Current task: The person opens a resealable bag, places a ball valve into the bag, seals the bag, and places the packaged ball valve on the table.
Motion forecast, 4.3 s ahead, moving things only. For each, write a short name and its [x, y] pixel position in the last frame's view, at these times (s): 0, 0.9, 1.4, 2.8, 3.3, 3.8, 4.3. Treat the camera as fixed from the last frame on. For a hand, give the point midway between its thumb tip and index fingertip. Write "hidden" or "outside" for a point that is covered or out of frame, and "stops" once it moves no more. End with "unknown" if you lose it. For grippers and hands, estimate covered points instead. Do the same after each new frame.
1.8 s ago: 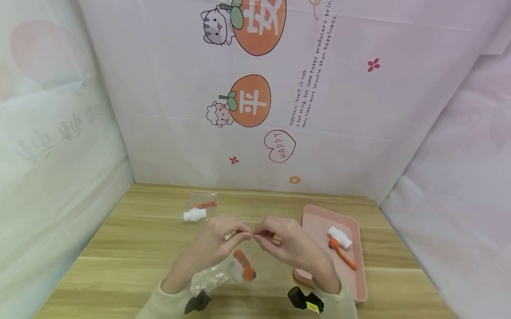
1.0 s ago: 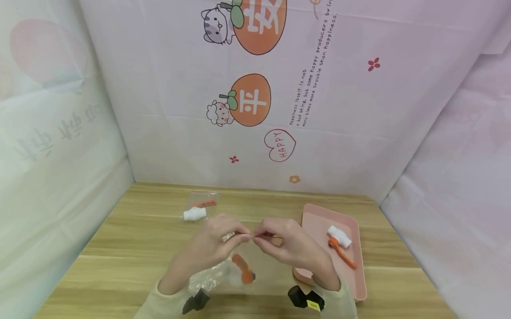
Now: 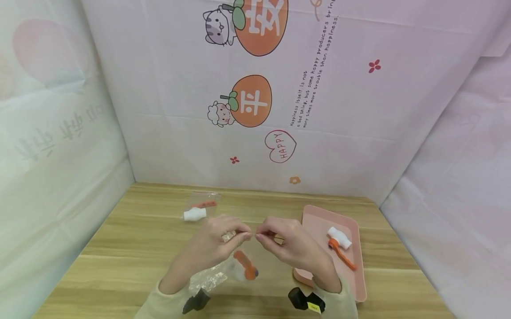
clear resealable bag containing a white and orange ball valve: [241, 261] [247, 263] [243, 265] [239, 260] [236, 256] [234, 255] [231, 252]
left hand: [256, 238] [259, 240] [258, 242] [246, 232] [241, 227] [236, 223] [231, 220]
right hand: [261, 239] [261, 240] [263, 244] [266, 246] stops

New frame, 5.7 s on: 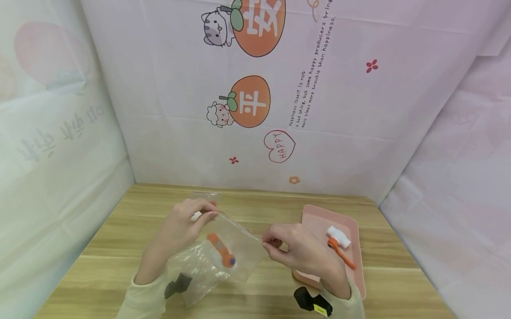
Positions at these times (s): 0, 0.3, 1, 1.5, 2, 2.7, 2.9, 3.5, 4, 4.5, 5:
clear resealable bag containing a white and orange ball valve: [226, 248] [226, 247] [225, 246] [224, 245] [224, 242] [228, 238] [235, 236] [238, 218] [232, 211] [235, 205] [238, 206]
left hand: [223, 216] [221, 216] [219, 215] [217, 214] [215, 210] [217, 207] [225, 207] [228, 197] [220, 187] [224, 181] [237, 203]
right hand: [271, 247] [271, 248] [274, 248] [274, 247] [269, 241] [272, 222] [277, 216] [274, 199] [263, 191] [260, 180] [262, 191]

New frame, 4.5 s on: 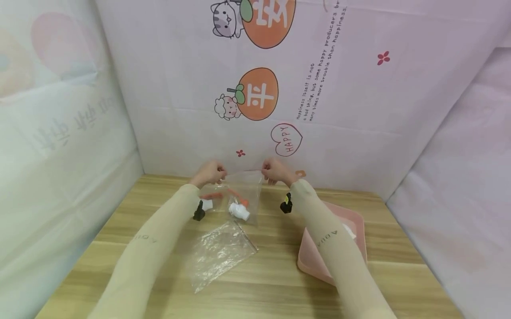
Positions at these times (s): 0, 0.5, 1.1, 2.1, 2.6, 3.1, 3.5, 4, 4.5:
left hand: [231, 174] [244, 197] [236, 188] [237, 203] [240, 218] [245, 226] [246, 230] stops
right hand: [267, 173] [268, 185] [265, 181] [257, 203] [253, 225] [255, 236] [256, 240] [256, 246] [254, 234]

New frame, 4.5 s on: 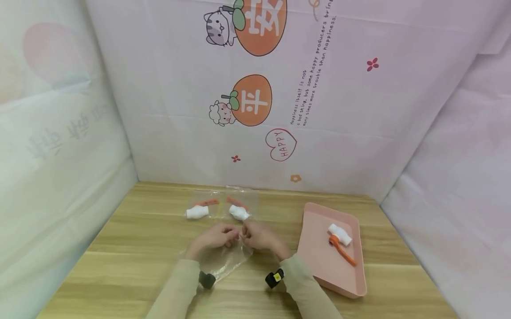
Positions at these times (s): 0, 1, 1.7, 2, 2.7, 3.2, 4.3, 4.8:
empty clear resealable bag with red zip line: [220, 257] [232, 248] [243, 232] [245, 232] [242, 221] [244, 221] [247, 220] [254, 228]
left hand: [243, 236] [256, 226] [260, 226] [261, 236] [261, 236] [264, 239] [262, 238] [257, 231]
right hand: [250, 239] [256, 223] [260, 228] [265, 234] [257, 242] [261, 238] [265, 233] [262, 224]

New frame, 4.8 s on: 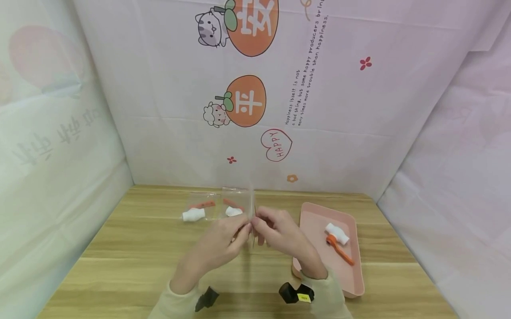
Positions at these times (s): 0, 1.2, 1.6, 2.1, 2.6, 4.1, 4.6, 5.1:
empty clear resealable bag with red zip line: [248, 229] [255, 238] [256, 240] [257, 236] [255, 229] [250, 213] [252, 205] [253, 214]
left hand: [252, 232] [256, 251] [256, 254] [254, 248] [252, 242] [228, 227] [224, 224] [236, 235]
right hand: [257, 225] [265, 246] [265, 249] [268, 245] [268, 230] [276, 212] [283, 207] [283, 202]

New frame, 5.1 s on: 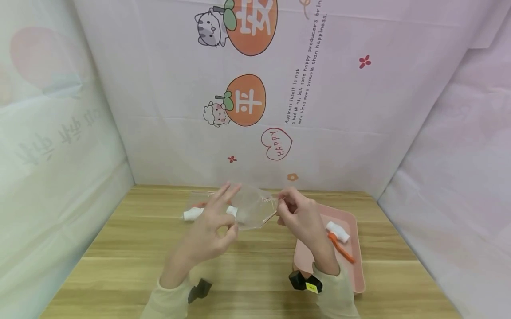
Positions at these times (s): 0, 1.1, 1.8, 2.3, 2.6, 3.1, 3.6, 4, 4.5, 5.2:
empty clear resealable bag with red zip line: [253, 212] [255, 218] [254, 223] [248, 222] [249, 225] [249, 221] [242, 216] stops
left hand: [236, 233] [257, 227] [258, 220] [255, 215] [255, 218] [256, 212] [249, 207] stops
right hand: [283, 201] [276, 207] [270, 208] [268, 208] [269, 210] [279, 216] [296, 227] [315, 233] [331, 240] [340, 247]

